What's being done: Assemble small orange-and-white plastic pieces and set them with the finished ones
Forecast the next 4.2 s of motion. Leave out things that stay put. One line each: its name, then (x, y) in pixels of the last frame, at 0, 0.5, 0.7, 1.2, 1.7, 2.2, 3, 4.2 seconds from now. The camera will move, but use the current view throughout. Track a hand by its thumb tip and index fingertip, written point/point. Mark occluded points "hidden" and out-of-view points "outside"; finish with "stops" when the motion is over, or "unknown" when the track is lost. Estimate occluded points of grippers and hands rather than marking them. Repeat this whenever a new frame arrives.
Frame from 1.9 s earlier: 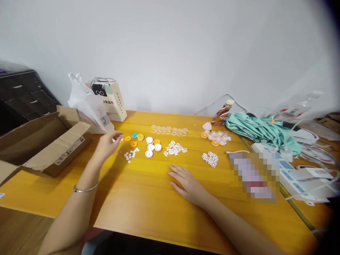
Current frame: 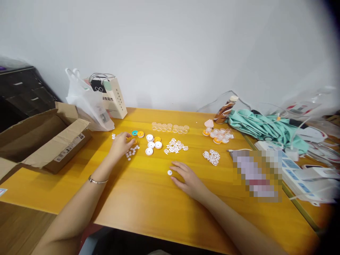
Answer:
orange plastic disc: (133, 141) (133, 137) (160, 156) (168, 172) (165, 169) stops
tiny metal spring: (117, 152) (117, 152) (117, 152) (117, 152) (117, 152) (117, 152) hidden (149, 166)
left hand: (135, 139)/(131, 138) (138, 139)/(135, 136) (160, 160)/(161, 151) (169, 176)/(172, 167) (165, 170)/(168, 160) (114, 149)/(113, 150) (119, 149)/(117, 150) (146, 166)/(149, 168)
right hand: (174, 177)/(169, 169) (174, 178)/(170, 169) (173, 178)/(170, 168) (172, 179)/(172, 162) (172, 179)/(171, 165) stops

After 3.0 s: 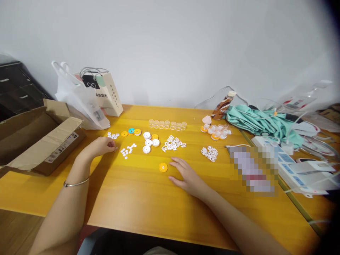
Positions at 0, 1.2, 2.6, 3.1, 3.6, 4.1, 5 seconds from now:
left hand: (115, 148)/(114, 149) (144, 164)/(146, 166) (162, 169)/(163, 168) (161, 169)/(165, 168) (161, 169)/(166, 167) (160, 169)/(163, 168) (161, 170)/(167, 166)
right hand: (171, 177)/(169, 165) (171, 177)/(169, 165) (171, 176)/(168, 165) (168, 171)/(165, 162) (167, 170)/(165, 162) (169, 169)/(165, 165) (169, 168)/(166, 167)

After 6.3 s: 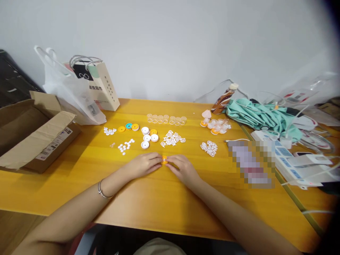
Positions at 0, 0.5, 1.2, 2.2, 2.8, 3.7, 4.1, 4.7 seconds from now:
orange plastic disc: (164, 160) (165, 161) (172, 182) (166, 161) stops
left hand: (160, 166)/(164, 162) (164, 160)/(165, 161) (168, 175)/(172, 177) (153, 161)/(156, 155) (129, 139)/(130, 139) (131, 143)/(133, 143) (134, 142)/(136, 143) (161, 163)/(165, 162)
right hand: (168, 164)/(165, 161) (167, 164)/(166, 159) (178, 182)/(173, 178) (173, 165)/(166, 163) (176, 168)/(165, 163) (176, 166)/(166, 162) (167, 165)/(164, 158) (166, 166)/(165, 156)

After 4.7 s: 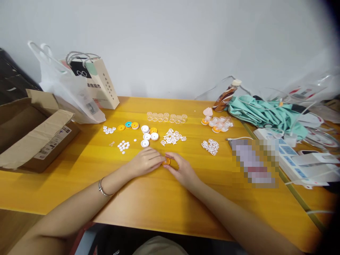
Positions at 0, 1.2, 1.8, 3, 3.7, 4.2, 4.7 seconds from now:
tiny white plastic cap: hidden hidden hidden hidden (166, 165) (176, 155) (169, 162)
left hand: (161, 162)/(165, 161) (154, 158)/(158, 155) (135, 139)/(136, 141) (133, 143)/(133, 147) (163, 167)/(167, 165) (163, 166)/(165, 163) (163, 165)/(165, 165)
right hand: (166, 165)/(165, 155) (167, 165)/(165, 157) (173, 164)/(168, 162) (176, 162)/(171, 163) (169, 170)/(166, 166) (178, 156)/(175, 156) (174, 164)/(168, 164)

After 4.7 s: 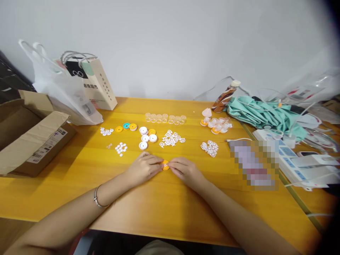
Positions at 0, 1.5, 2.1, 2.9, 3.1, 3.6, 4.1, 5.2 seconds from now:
round white plastic housing: (143, 145) (143, 145) (143, 145) (143, 145) (143, 145) (142, 146) (159, 160) (161, 165)
left hand: (161, 168)/(163, 168) (161, 169)/(163, 168) (165, 168)/(167, 163) (163, 166)/(166, 165) (164, 166)/(167, 166) (145, 148)/(142, 145) (153, 159)/(161, 150) (159, 171)/(163, 161)
right hand: (172, 166)/(166, 167) (172, 168)/(167, 168) (169, 170)/(167, 164) (164, 173)/(166, 161) (164, 173)/(166, 163) (165, 171)/(167, 162) (169, 175)/(169, 163) (167, 176)/(166, 164)

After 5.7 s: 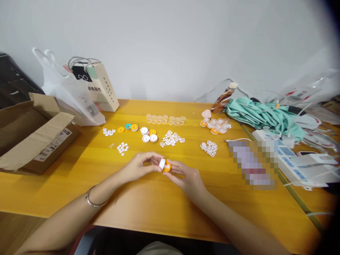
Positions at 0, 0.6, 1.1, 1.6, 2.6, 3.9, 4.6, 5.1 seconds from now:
white perforated plastic wheel: hidden hidden hidden hidden (205, 139) (162, 154) (163, 160) (162, 160)
small white plastic frame: hidden hidden hidden hidden hidden (182, 139) (168, 157) (164, 160)
left hand: (160, 169)/(164, 159) (164, 174)/(166, 163) (162, 172)/(169, 159) (159, 168)/(164, 162) (161, 169)/(166, 159) (156, 159)/(158, 157) (158, 163)/(161, 162) (157, 163)/(160, 161)
right hand: (167, 175)/(165, 162) (167, 174)/(164, 162) (165, 171)/(166, 164) (187, 150)/(187, 144) (206, 141)/(205, 141) (182, 140)/(182, 139) (171, 157)/(171, 158) (167, 164)/(163, 161)

